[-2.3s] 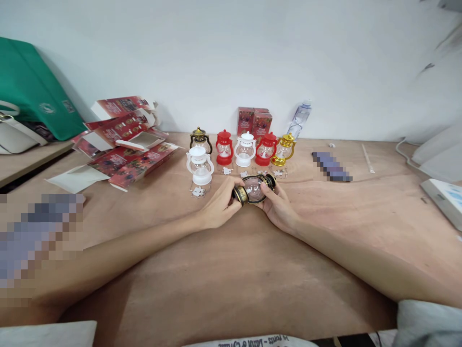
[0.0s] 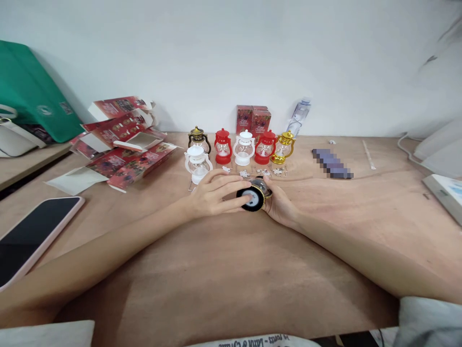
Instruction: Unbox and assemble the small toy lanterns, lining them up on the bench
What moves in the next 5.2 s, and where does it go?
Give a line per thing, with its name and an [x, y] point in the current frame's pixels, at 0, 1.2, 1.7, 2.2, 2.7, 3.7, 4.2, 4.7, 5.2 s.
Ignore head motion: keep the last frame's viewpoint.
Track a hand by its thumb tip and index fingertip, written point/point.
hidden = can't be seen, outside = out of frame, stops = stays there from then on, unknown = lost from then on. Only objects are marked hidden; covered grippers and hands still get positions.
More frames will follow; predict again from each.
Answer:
left hand: [244, 207]/[248, 200] [249, 199]/[250, 196] [242, 205]/[247, 200] [245, 197]/[241, 183] [243, 201]/[245, 187] [238, 204]/[244, 192] [238, 204]/[244, 191] [239, 203]/[244, 191] [241, 198]/[245, 187]
right hand: [262, 175]/[253, 183] [257, 180]/[251, 186] [255, 181]/[250, 188] [265, 176]/[261, 178] [266, 181]/[269, 171] [264, 184]/[270, 168] [264, 184]/[268, 170] unknown

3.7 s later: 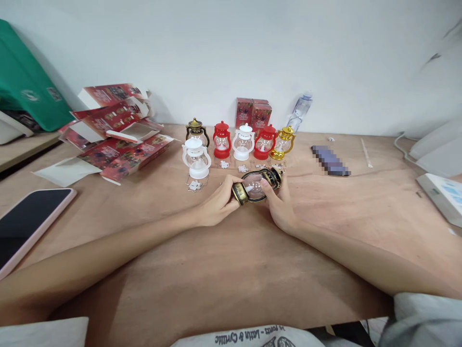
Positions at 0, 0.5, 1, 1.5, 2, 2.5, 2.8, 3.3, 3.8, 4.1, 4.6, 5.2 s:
black and bronze toy lantern: [256, 186] [255, 186] [254, 185] [255, 184] [259, 182] [259, 181] [241, 181] [239, 199] [240, 205] [238, 205] [240, 208] [251, 242]
small white battery cover: hidden hidden hidden hidden hidden [254, 180] [232, 173] [248, 195] [249, 203] [248, 202] [250, 206] [270, 229]
left hand: [237, 199]/[243, 187] [237, 198]/[243, 186] [237, 198]/[242, 186] [240, 193]/[243, 182] [269, 211]/[267, 217] [245, 195]/[244, 186] [253, 200]/[229, 164] [239, 214]/[250, 179] [244, 221]/[251, 186] [244, 220]/[250, 186] [248, 222]/[252, 190] [271, 265]/[264, 227]

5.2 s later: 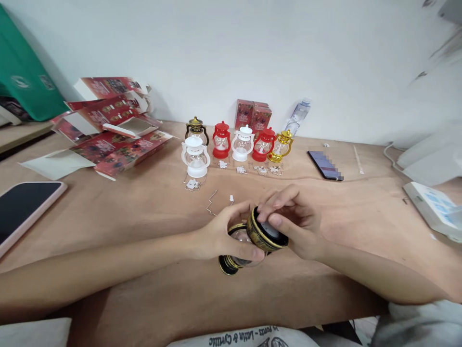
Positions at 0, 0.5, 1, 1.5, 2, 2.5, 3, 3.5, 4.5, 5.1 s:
black and bronze toy lantern: [250, 241] [252, 247] [253, 240] [250, 239] [247, 245] [247, 245] [246, 245] [245, 251] [245, 252] [247, 249]
small white battery cover: [269, 228] [271, 231] [267, 222] [264, 222] [265, 227] [267, 232] [268, 237] hidden hidden [278, 237]
left hand: [269, 264]/[263, 226] [270, 270]/[270, 231] [261, 251]/[266, 228] [253, 246]/[261, 234] [254, 260]/[262, 248] [257, 259]/[264, 250] [254, 262]/[262, 251] [257, 267]/[262, 258] [255, 271]/[264, 260] [252, 261]/[266, 249]
right hand: [272, 220]/[276, 214] [286, 200]/[281, 212] [282, 203]/[272, 212] [276, 222]/[265, 225] [286, 259]/[268, 259] [291, 256]/[273, 255] [277, 249]/[261, 237] [267, 257]/[258, 250] [269, 252]/[268, 260] [273, 251]/[283, 245]

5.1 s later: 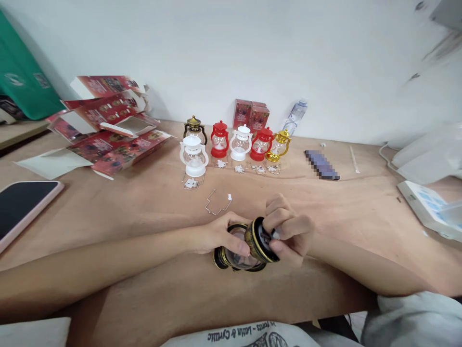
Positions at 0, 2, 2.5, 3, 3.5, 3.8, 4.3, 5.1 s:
black and bronze toy lantern: [245, 246] [232, 204] [232, 191] [232, 191] [229, 190] [228, 189] [228, 190] [227, 184]
left hand: [250, 257]/[263, 247] [237, 197]/[242, 195] [241, 203]/[239, 178] [239, 199]/[239, 176] [233, 194]/[233, 180] [231, 194]/[231, 180] [231, 194]/[232, 181] [225, 192]/[229, 177]

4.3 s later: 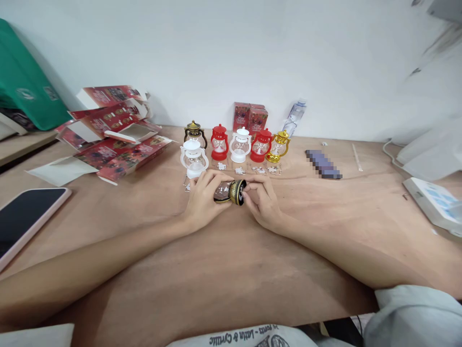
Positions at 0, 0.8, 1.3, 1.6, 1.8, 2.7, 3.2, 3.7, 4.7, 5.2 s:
black and bronze toy lantern: [228, 192] [227, 186] [226, 186] [228, 188] [229, 190] [230, 191] [219, 177] [221, 177] [215, 175] [206, 144]
left hand: [231, 196]/[232, 183] [226, 194]/[230, 179] [227, 193]/[230, 178] [227, 194]/[231, 180] [230, 195]/[233, 182] [228, 196]/[234, 182] [227, 183]/[216, 175] [229, 185]/[218, 175] [225, 180]/[216, 169] [217, 157]/[207, 143]
right hand: [246, 194]/[243, 192] [254, 181]/[250, 179] [247, 183]/[248, 185] [245, 187]/[241, 190] [244, 190]/[240, 194] [244, 188]/[244, 192] [232, 189]/[235, 192] [223, 175]/[222, 181] [248, 208]/[248, 208] [225, 189]/[225, 187]

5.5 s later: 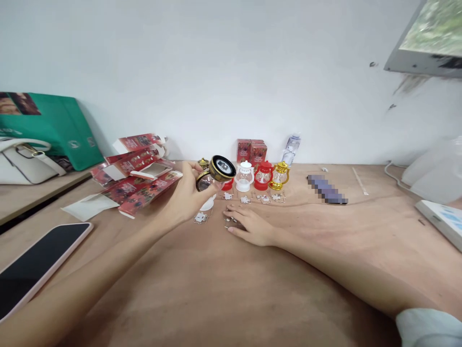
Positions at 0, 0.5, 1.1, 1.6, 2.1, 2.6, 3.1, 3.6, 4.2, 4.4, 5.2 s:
black and bronze toy lantern: [215, 173] [236, 188] [235, 197] [227, 201] [227, 198] [227, 198] [227, 198] hidden hidden hidden hidden
red printed lantern box: [244, 150] [244, 150] [244, 150] [244, 150] [244, 151] [244, 151] [248, 92] [247, 193] [245, 195] stops
left hand: [219, 183]/[204, 173] [235, 196]/[241, 186] [236, 204]/[245, 193] [238, 205]/[240, 188] [276, 289]/[289, 263] [276, 288]/[290, 264] [274, 276]/[286, 254] [240, 197]/[240, 170] [240, 204]/[234, 182] [237, 203]/[238, 180] [242, 203]/[238, 179]
right hand: [229, 230]/[224, 214] [249, 222]/[245, 222] [239, 238]/[240, 219] [251, 205]/[250, 193] [240, 146]/[242, 140] [243, 152]/[241, 142] [252, 101]/[258, 74] [251, 186]/[253, 175] [260, 196]/[254, 181] [258, 198]/[259, 182] [278, 190]/[259, 178]

